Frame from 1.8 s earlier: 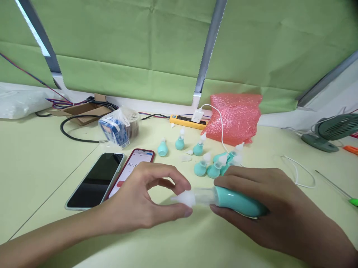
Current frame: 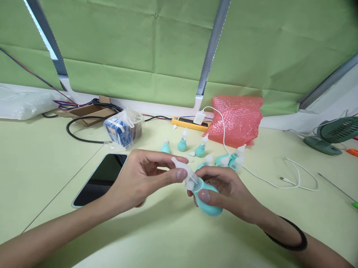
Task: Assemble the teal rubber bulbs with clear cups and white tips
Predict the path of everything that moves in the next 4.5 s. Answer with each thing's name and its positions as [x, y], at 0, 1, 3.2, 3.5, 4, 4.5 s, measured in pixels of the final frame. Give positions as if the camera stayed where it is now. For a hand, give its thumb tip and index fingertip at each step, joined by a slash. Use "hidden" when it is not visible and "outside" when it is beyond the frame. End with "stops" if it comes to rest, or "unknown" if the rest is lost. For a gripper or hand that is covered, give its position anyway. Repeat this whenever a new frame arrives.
teal bulb with clear cup and white tip: [204, 194] [168, 165] [181, 176] stops
clear plastic cup: [190, 159] [190, 159] hidden [204, 162] [224, 187] [243, 196]
left hand: [187, 175]/[193, 171] [173, 154]/[173, 154] [208, 164]/[207, 158] [223, 164]/[221, 171] [234, 201]/[241, 193] [227, 185]/[233, 183]
right hand: [197, 195]/[192, 191] [212, 157]/[209, 148] [220, 148]/[219, 145] [231, 171]/[232, 157] [255, 211]/[259, 219] [241, 199]/[239, 205]

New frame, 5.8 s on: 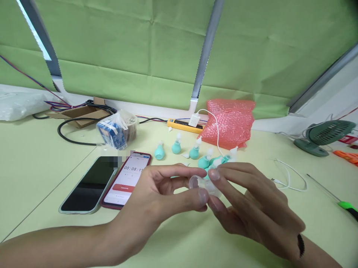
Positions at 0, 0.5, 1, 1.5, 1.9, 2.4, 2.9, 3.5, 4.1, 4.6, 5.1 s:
clear plastic cup: [201, 186] [204, 186] [207, 191] [207, 192] [206, 193] [207, 194] [206, 189] [204, 184] [197, 171] [186, 156] [184, 160]
left hand: [208, 197]/[211, 180] [205, 190]/[209, 181] [215, 202]/[217, 189] [218, 207]/[217, 191] [219, 206]/[216, 195] [212, 209]/[223, 191] [208, 198]/[223, 178] [206, 194]/[214, 180] [201, 184]/[198, 174] [189, 170]/[188, 161] [190, 161]/[192, 154]

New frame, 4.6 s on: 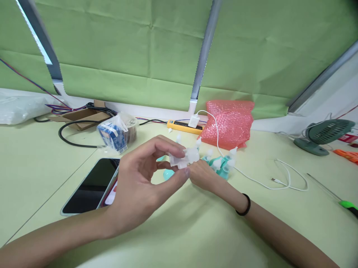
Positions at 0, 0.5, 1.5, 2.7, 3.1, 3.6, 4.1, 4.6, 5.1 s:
clear plastic cup: [184, 158] [183, 162] [175, 161] [183, 170] [174, 177] [172, 173] [175, 168] [176, 171] [178, 171]
teal rubber bulb: hidden hidden hidden [177, 195] [174, 192] [187, 179] [197, 175] [199, 175] [200, 177]
left hand: [187, 172]/[186, 163] [188, 162]/[190, 156] [184, 154]/[185, 155] [194, 177]/[190, 174] [177, 181]/[181, 181] [171, 178]/[171, 175] [178, 175]/[176, 173] [179, 178]/[177, 176] [179, 178]/[181, 175]

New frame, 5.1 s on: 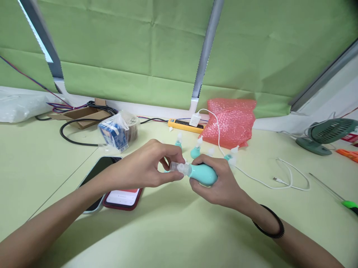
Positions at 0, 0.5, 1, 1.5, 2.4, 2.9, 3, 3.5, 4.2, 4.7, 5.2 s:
clear plastic cup: [180, 168] [180, 172] [186, 175] [186, 177] [190, 173] hidden hidden hidden hidden [214, 146] [212, 151]
teal rubber bulb: [203, 175] [200, 175] [202, 176] [202, 178] [208, 180] [201, 187] [202, 189] [200, 193] [203, 180] [214, 164] [212, 171]
left hand: [182, 175]/[184, 173] [180, 175]/[186, 176] [180, 175]/[186, 180] [182, 176]/[180, 187] [193, 162]/[167, 177] [185, 167]/[173, 188] [187, 170]/[174, 189] [190, 180]/[175, 196] [192, 168]/[175, 177] [185, 172]/[194, 165] [193, 168]/[191, 164]
right hand: [193, 179]/[195, 173] [189, 182]/[191, 177] [189, 190]/[190, 181] [190, 196]/[195, 188] [196, 178]/[194, 175] [189, 188]/[188, 184] [187, 191]/[189, 188] [183, 204]/[193, 201] [186, 190]/[185, 186] [207, 159]/[206, 156] [206, 165]/[205, 162]

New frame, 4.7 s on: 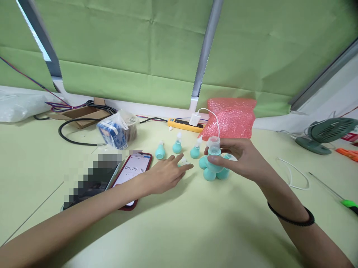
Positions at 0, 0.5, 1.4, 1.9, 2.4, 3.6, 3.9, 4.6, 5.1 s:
clear plastic cup: [214, 146] [212, 150] [203, 171] [208, 176] [208, 178] [205, 179] [206, 180] [200, 169] [200, 160]
teal rubber bulb: [215, 164] [213, 171] [219, 190] [232, 189] [238, 191] [232, 192] [234, 191] [205, 189] [196, 169]
white pointed tip: hidden hidden [196, 159] [193, 166] [190, 172] [188, 175] [189, 176] [195, 156] [203, 154]
left hand: [185, 172]/[194, 165] [193, 168]/[191, 164] [199, 151]/[195, 150] [196, 176]/[204, 166] [199, 186]/[202, 170] [196, 187]/[204, 178] [199, 189]/[205, 179] [206, 170]/[204, 160] [176, 147]/[172, 143]
right hand: [207, 159]/[206, 156] [206, 164]/[205, 162] [206, 188]/[207, 184] [211, 190]/[210, 184] [215, 189]/[206, 173] [210, 189]/[205, 175] [211, 190]/[206, 176] [198, 178]/[200, 180] [199, 164]/[201, 166]

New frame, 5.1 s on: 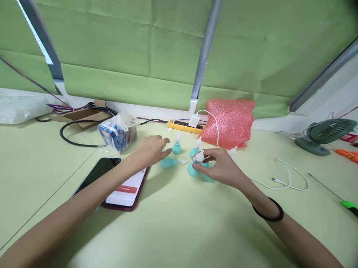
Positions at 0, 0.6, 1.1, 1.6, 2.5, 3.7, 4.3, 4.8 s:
teal bulb with clear cup and white tip: [170, 162] [174, 162] [171, 158] [177, 158] stops
clear plastic cup: [197, 162] [199, 161] [198, 161] [197, 161] [198, 162] [197, 162] [196, 163] [195, 170]
teal rubber bulb: [194, 170] [195, 168] [195, 169] [195, 169] [195, 169] [195, 169] [195, 170] [192, 179]
white pointed tip: [200, 156] [202, 156] [200, 155] [199, 156] [200, 157] [200, 157] [198, 158] [198, 163]
teal bulb with clear cup and white tip: hidden [161, 147] [161, 147] [161, 147] [161, 147] [161, 152] [162, 150] [164, 156]
left hand: [174, 148]/[171, 145] [174, 165]/[174, 161] [175, 160]/[173, 155] [178, 157]/[178, 154] [169, 151]/[167, 151] [164, 149]/[167, 130] [169, 142]/[166, 140] [174, 141]/[169, 146]
right hand: [196, 165]/[198, 167] [200, 159]/[198, 157] [199, 158]/[198, 152] [198, 159]/[198, 156] [198, 159]/[198, 156] [198, 159]/[198, 156] [202, 157]/[198, 157] [199, 163]/[196, 163]

